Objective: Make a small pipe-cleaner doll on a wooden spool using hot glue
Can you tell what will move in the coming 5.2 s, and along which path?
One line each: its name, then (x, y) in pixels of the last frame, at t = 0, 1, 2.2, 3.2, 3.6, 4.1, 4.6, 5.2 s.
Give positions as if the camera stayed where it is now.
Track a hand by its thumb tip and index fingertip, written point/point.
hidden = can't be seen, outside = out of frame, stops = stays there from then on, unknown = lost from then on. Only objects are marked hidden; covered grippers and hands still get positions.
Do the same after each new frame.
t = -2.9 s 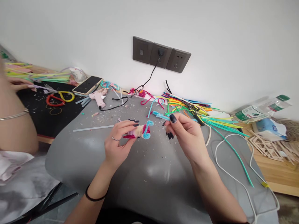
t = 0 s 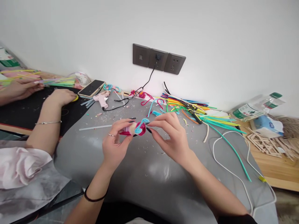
spool doll with blue ears: (134, 129) (134, 130) (158, 97) (161, 102) (152, 97) (157, 93) (154, 93) (152, 92)
left hand: (134, 132)/(131, 125) (132, 133)/(132, 128) (158, 98)/(155, 98) (161, 104)/(158, 103) (154, 100)/(150, 97) (159, 97)/(155, 93) (155, 96)/(153, 93) (153, 96)/(152, 93)
right hand: (153, 128)/(146, 127) (169, 117)/(162, 118) (176, 94)/(171, 103) (169, 96)/(167, 99) (174, 95)/(173, 95) (179, 94)/(178, 95) (178, 96)/(178, 95) (176, 97)/(176, 95)

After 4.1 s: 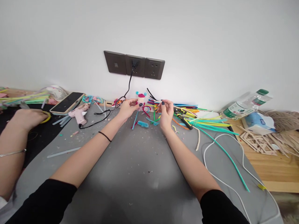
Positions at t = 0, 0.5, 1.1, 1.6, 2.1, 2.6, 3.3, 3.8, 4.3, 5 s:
left hand: (143, 106)/(140, 101) (140, 104)/(138, 100) (139, 104)/(137, 101) (138, 103)/(137, 100) (137, 104)/(139, 99) (137, 103)/(138, 99) (147, 122)/(147, 115) (146, 121)/(145, 117) unknown
right hand: (163, 101)/(163, 102) (162, 103)/(163, 102) (160, 104)/(161, 102) (159, 105)/(160, 102) (159, 106)/(159, 103) (159, 99)/(150, 101) (147, 104)/(127, 115) (143, 106)/(124, 118) (147, 105)/(125, 113) (148, 104)/(124, 112)

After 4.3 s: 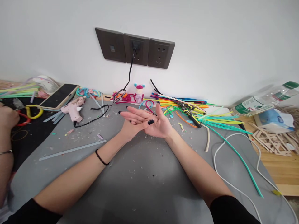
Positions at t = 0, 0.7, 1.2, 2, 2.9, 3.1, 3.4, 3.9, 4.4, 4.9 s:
right hand: (152, 101)/(126, 111) (153, 100)/(124, 110) (152, 100)/(123, 109) (159, 99)/(157, 99) (169, 96)/(164, 107) (160, 99)/(157, 105) (152, 104)/(148, 104) (152, 104)/(148, 104) (154, 102)/(150, 103) (152, 104)/(149, 104)

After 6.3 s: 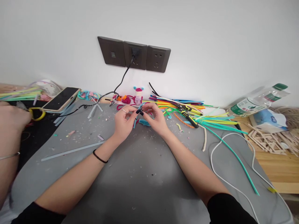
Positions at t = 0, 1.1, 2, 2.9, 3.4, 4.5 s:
folded light blue pipe cleaner: (144, 123) (144, 123) (144, 123) (139, 115) hidden hidden
left hand: (139, 109)/(137, 112) (141, 115)/(145, 114) (143, 120)/(145, 116) (139, 115)/(142, 111) (129, 100)/(123, 97) (121, 103)/(125, 95)
right hand: (141, 112)/(142, 108) (145, 111)/(146, 115) (155, 102)/(155, 112) (146, 115)/(146, 112) (166, 105)/(164, 100) (164, 105)/(161, 99)

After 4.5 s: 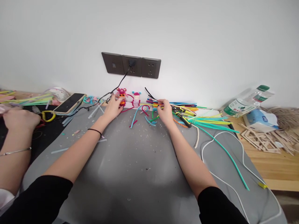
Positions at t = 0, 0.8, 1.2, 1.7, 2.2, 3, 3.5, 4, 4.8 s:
left hand: (121, 106)/(125, 99) (139, 115)/(142, 111) (141, 119)/(150, 117) (131, 110)/(134, 107) (126, 107)/(129, 104) (123, 113)/(121, 106) (123, 112)/(121, 106) (127, 113)/(127, 107) (130, 114)/(131, 109)
right hand: (160, 107)/(157, 101) (159, 108)/(156, 102) (164, 103)/(164, 96) (162, 106)/(160, 100) (157, 111)/(150, 111) (154, 113)/(150, 113) (163, 107)/(159, 103) (163, 109)/(158, 104) (162, 110)/(157, 107)

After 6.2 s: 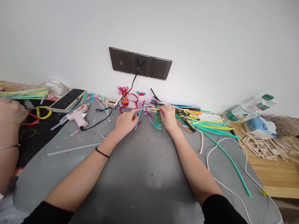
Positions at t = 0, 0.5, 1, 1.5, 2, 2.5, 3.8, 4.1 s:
yellow pipe cleaner: (171, 110) (164, 112) (166, 113) (168, 123) (167, 108) (161, 105) (154, 109) (142, 104)
left hand: (135, 116)/(138, 111) (142, 120)/(146, 114) unknown
right hand: (160, 109)/(155, 110) (148, 114)/(141, 115) (155, 118)/(147, 120) (145, 115)/(145, 110) (150, 109)/(151, 108) (151, 109)/(152, 111) (150, 109)/(151, 112) (147, 111)/(146, 108)

